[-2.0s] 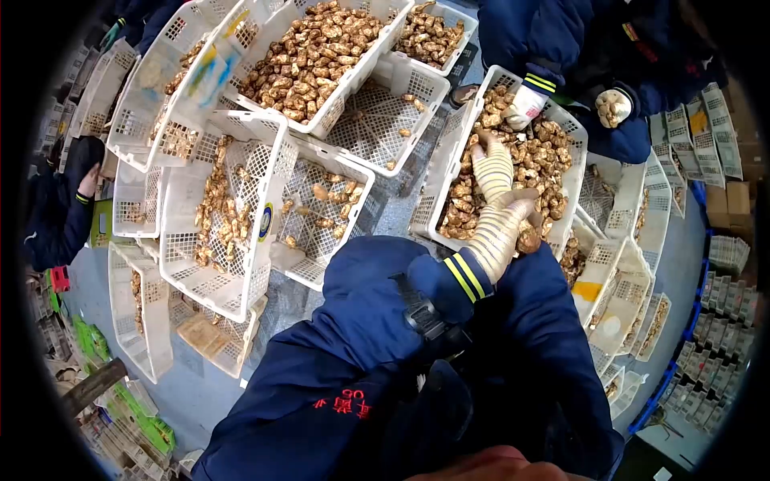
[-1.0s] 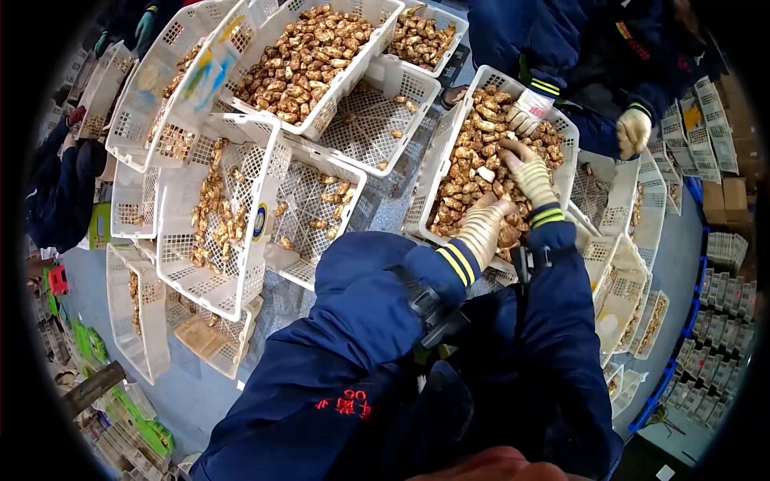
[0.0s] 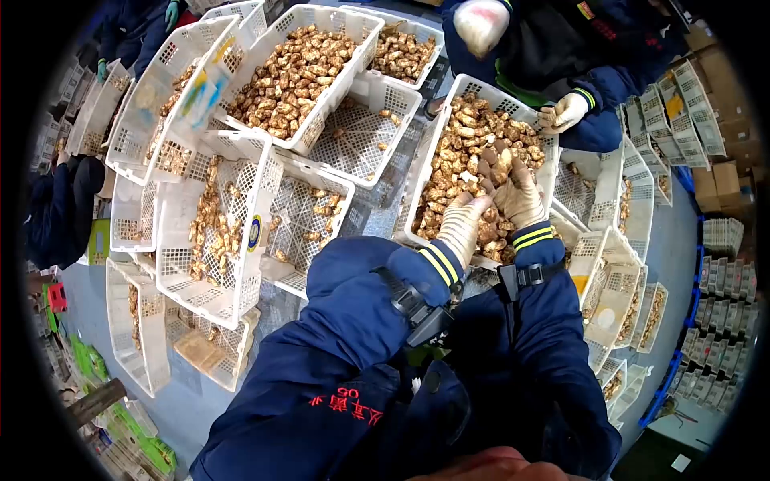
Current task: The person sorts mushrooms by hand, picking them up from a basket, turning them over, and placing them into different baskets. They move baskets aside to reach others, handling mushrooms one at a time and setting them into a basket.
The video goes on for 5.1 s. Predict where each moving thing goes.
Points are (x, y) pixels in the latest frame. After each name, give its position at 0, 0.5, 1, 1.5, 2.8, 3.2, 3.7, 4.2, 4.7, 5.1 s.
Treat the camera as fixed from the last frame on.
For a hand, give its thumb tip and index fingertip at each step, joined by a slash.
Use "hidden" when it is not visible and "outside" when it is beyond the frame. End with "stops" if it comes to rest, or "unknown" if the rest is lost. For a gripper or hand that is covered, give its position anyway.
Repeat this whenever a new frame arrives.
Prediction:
handful of brown mushrooms: (490, 226) (487, 222) (410, 204) (398, 187) hidden hidden hidden hidden hidden hidden
small brown mushroom: hidden hidden hidden hidden hidden hidden hidden hidden (496, 204) (511, 217)
left hand: (485, 196)/(483, 191) (482, 190)/(470, 186) (476, 183)/(476, 180) (488, 201)/(485, 174) (569, 308)/(568, 296) (497, 214)/(497, 209) (511, 199)/(515, 208) (494, 195)/(499, 199) (482, 180)/(495, 185) (499, 195)/(502, 195)
right hand: (522, 161)/(500, 144) (510, 163)/(493, 151) (433, 172)/(421, 164) (404, 166)/(391, 173) (563, 222)/(563, 210) (540, 206)/(538, 199) (527, 235)/(530, 217) (515, 196)/(522, 175) (524, 208)/(521, 202) (515, 229)/(520, 213)

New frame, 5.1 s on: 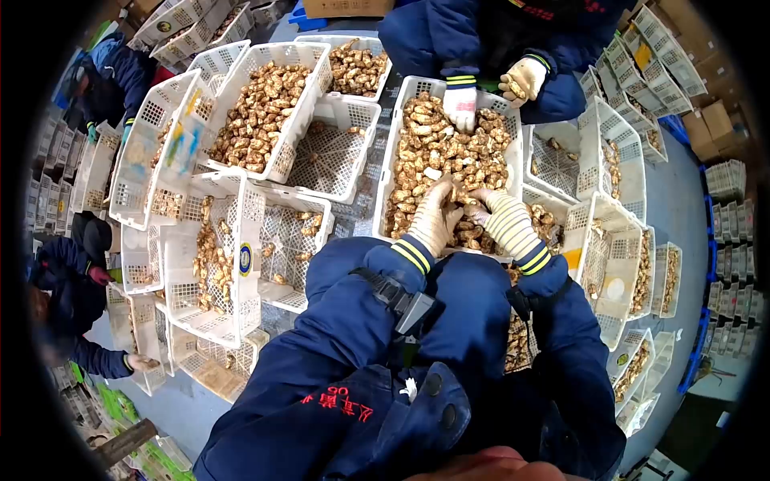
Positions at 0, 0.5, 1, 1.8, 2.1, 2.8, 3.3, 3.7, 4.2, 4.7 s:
small brown mushroom: (464, 200) (539, 240) hidden hidden hidden hidden hidden hidden hidden hidden
short pale-stemmed mushroom: hidden hidden hidden hidden (472, 218) (470, 217) (443, 202) (441, 207) (432, 199) hidden
left hand: (444, 180)/(453, 180) (439, 188)/(444, 186) (441, 189)/(443, 183) (431, 189)/(428, 183) (430, 189)/(429, 183) (464, 214)/(464, 202) (451, 202)/(448, 190) (450, 204)/(447, 198) (438, 189)/(441, 178) (302, 213)/(298, 201)
right hand: (470, 211)/(475, 194) (542, 243)/(527, 252) (538, 230)/(529, 226) (482, 233)/(479, 222) (479, 232)/(475, 227) (479, 230)/(471, 210) (527, 268)/(528, 262) (487, 231)/(485, 215) (475, 236)/(473, 224) (475, 241)/(470, 230)

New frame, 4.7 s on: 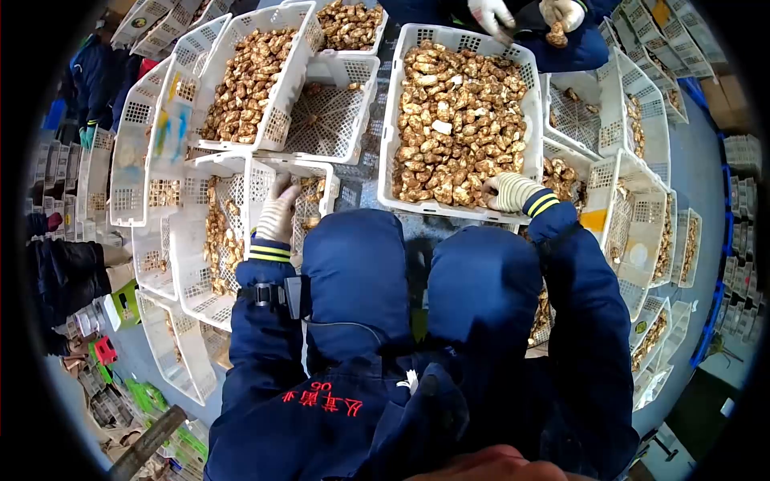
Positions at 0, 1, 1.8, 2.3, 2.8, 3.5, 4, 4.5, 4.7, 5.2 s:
bunch of plump brown mushrooms: hidden hidden (401, 141) (403, 146) (419, 159) (385, 138) (404, 156) (393, 140) (393, 139) (396, 148)
left hand: (296, 184)/(292, 171) (424, 142)/(426, 129) (404, 113)/(408, 112) (410, 128)/(410, 114) (436, 140)/(439, 136) (384, 109)/(394, 112) (409, 133)/(414, 121) (373, 100)/(407, 104) (365, 95)/(408, 104) (384, 113)/(406, 109)
right hand: (492, 201)/(486, 188) (462, 172)/(463, 164) (475, 188)/(468, 170) (474, 181)/(468, 171) (462, 146)/(453, 142) (459, 176)/(457, 166) (438, 134)/(430, 125) (437, 137)/(438, 128) (457, 109)/(457, 88) (422, 126)/(412, 78)

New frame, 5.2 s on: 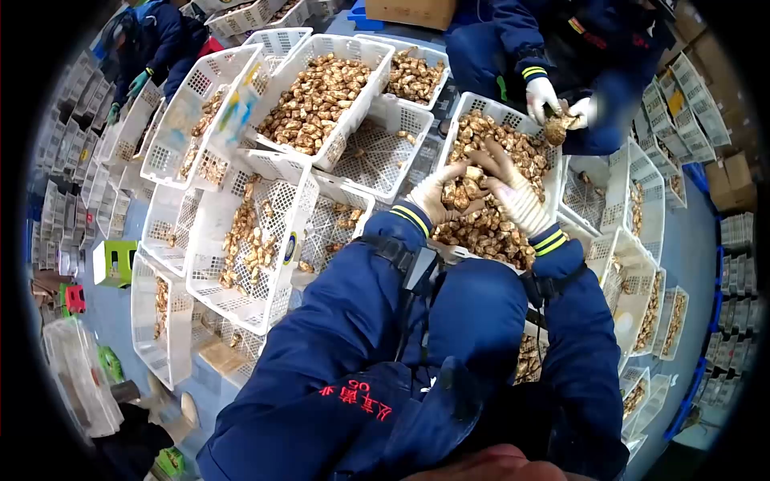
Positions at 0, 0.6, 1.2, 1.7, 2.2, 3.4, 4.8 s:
bunch of plump brown mushrooms: (458, 192) (318, 112) hidden hidden hidden hidden hidden
left hand: (460, 163)/(473, 165) (304, 97)/(327, 98) (434, 159)/(439, 164) (433, 155)/(438, 157) (439, 153)/(442, 153) (436, 152)/(435, 149) (442, 155)/(443, 151)
right hand: (492, 179)/(489, 143) (521, 197)/(514, 186) (482, 185)/(487, 171) (511, 183)/(502, 175) (482, 152)/(486, 137) (485, 181)/(485, 173) (522, 245)/(522, 234)

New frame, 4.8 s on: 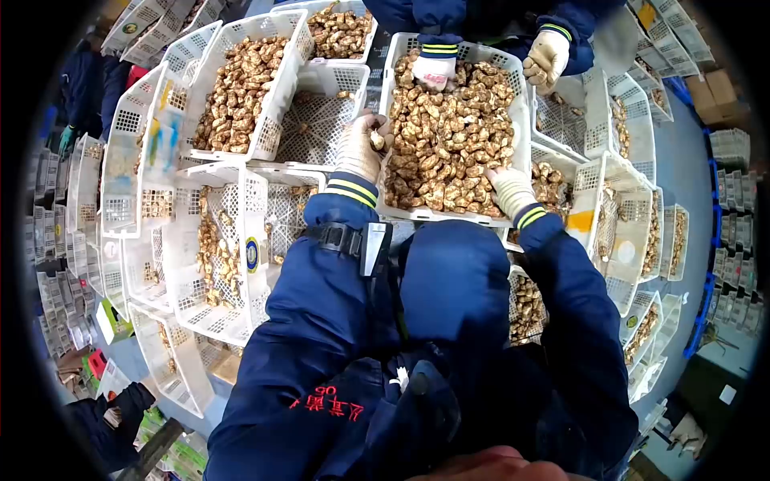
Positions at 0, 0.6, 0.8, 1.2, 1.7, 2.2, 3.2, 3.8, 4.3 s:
white-stemmed mushroom: (377, 139) (379, 139) (380, 139) (382, 140) hidden hidden (375, 194) (288, 211) hidden
left hand: (369, 116)/(371, 110) (373, 116)/(374, 111) (374, 116)/(375, 111) (379, 118)/(379, 110) (426, 138)/(424, 118) (462, 159)/(464, 141) (344, 147)/(379, 151) (280, 206)/(270, 183) (268, 177)/(278, 173)
right hand: (495, 192)/(493, 179) (496, 190)/(496, 180) (485, 185)/(485, 176) (471, 143)/(446, 157) (473, 154)/(461, 146) (491, 142)/(479, 140) (383, 164)/(385, 136) (415, 143)/(402, 122) (388, 177)/(377, 130)

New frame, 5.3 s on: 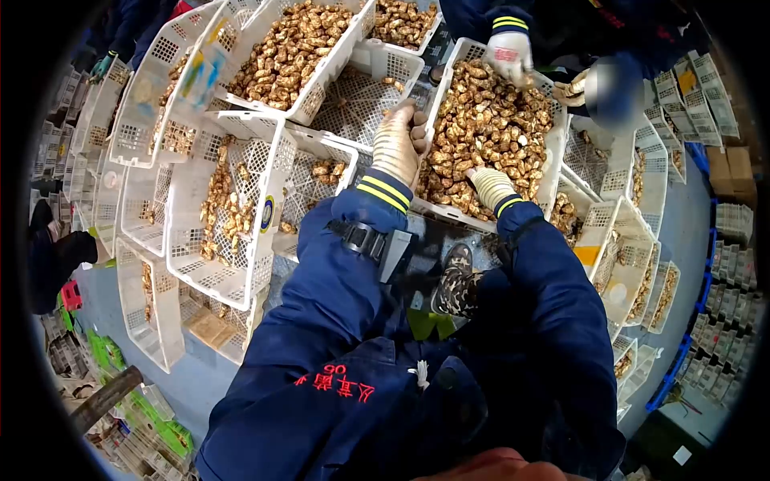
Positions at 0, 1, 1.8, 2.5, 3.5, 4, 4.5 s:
long slender brown mushroom: hidden (468, 144) (426, 116) (422, 106) stops
left hand: (409, 107)/(414, 101) (460, 132)/(463, 128) (414, 104)/(421, 103) (404, 97)/(409, 97) stops
right hand: (475, 185)/(475, 176) (481, 159)/(475, 142) (462, 201)/(470, 182) (444, 179)/(453, 162) (450, 168)/(444, 147) (496, 119)/(487, 122) (464, 140)/(472, 127)

